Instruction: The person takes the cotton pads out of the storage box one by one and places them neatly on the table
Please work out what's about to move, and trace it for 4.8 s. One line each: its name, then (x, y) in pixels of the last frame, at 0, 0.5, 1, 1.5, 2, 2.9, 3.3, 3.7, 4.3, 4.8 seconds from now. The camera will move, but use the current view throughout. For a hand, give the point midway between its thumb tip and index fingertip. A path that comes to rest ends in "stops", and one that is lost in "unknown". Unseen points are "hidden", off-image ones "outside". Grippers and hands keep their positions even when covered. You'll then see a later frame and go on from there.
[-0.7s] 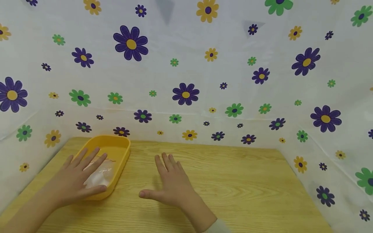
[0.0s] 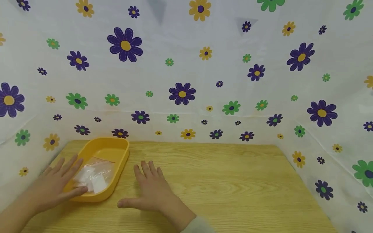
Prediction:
yellow plastic storage box: (100, 168) (102, 169) (105, 169) (113, 168) (123, 167) (140, 165) (144, 164) (147, 164) stops
left hand: (86, 168) (86, 169) (88, 170) (97, 170) (108, 169) (124, 167) unknown
right hand: (124, 178) (114, 175) (113, 172) (117, 169) (126, 169) (142, 167) (147, 167) unknown

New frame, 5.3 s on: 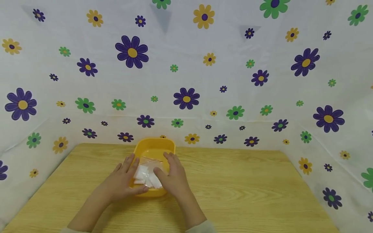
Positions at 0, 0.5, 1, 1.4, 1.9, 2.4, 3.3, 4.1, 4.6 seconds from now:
cotton pad in clear bag: (152, 173) (152, 173) (152, 173) (149, 176) (144, 173) (143, 170) (162, 164) (175, 163) (182, 165)
right hand: (155, 156) (147, 152) (147, 157) (148, 158) (146, 162) (148, 166) (164, 154) (176, 152) (184, 154)

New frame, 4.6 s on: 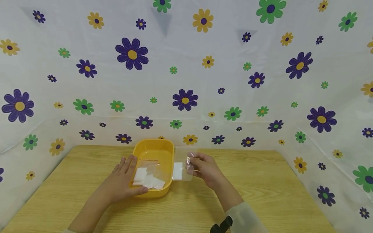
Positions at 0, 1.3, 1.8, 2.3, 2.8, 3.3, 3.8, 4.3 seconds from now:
cotton pad in clear bag: (183, 164) (192, 171) (190, 173) stops
right hand: (183, 154) (190, 161) (190, 164) (190, 167) (190, 166) (193, 164) (194, 163) (190, 161)

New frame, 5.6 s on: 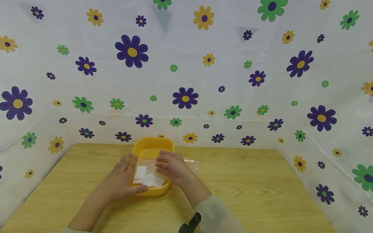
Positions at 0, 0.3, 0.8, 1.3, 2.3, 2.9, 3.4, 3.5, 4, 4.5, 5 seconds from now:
cotton pad in clear bag: (145, 170) (145, 170) (145, 170) (145, 170) (141, 171) (143, 166) (147, 166) (148, 166) (158, 162) (163, 162) (169, 161)
right hand: (155, 151) (151, 153) (151, 155) (148, 157) (143, 161) (145, 158) (146, 153) (148, 153) (156, 150) (163, 150) (171, 149)

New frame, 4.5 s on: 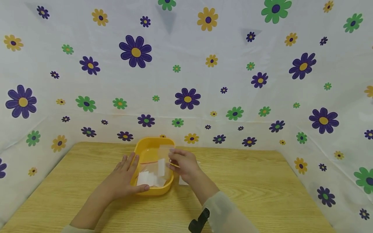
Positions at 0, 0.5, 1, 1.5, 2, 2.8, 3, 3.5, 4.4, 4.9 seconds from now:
cotton pad in clear bag: (165, 162) (171, 161) (184, 162) (199, 165) (208, 168) (216, 175) (216, 175) stops
right hand: (165, 150) (173, 149) (184, 149) (197, 152) (206, 157) (214, 163) (214, 164) (213, 164) (214, 164) (204, 159)

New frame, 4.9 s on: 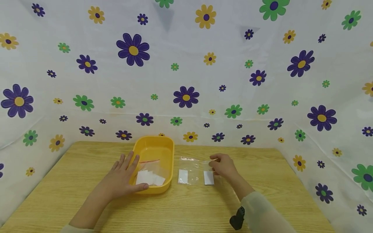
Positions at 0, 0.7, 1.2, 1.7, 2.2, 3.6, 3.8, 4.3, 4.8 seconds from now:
cotton pad in clear bag: (150, 173) (150, 173) (150, 173) (150, 173) (150, 173) (146, 172) (144, 172) (142, 171) (143, 168)
right hand: (202, 158) (172, 151) (158, 152) (152, 152) (150, 153) (149, 156) (145, 159) (143, 160) (144, 157)

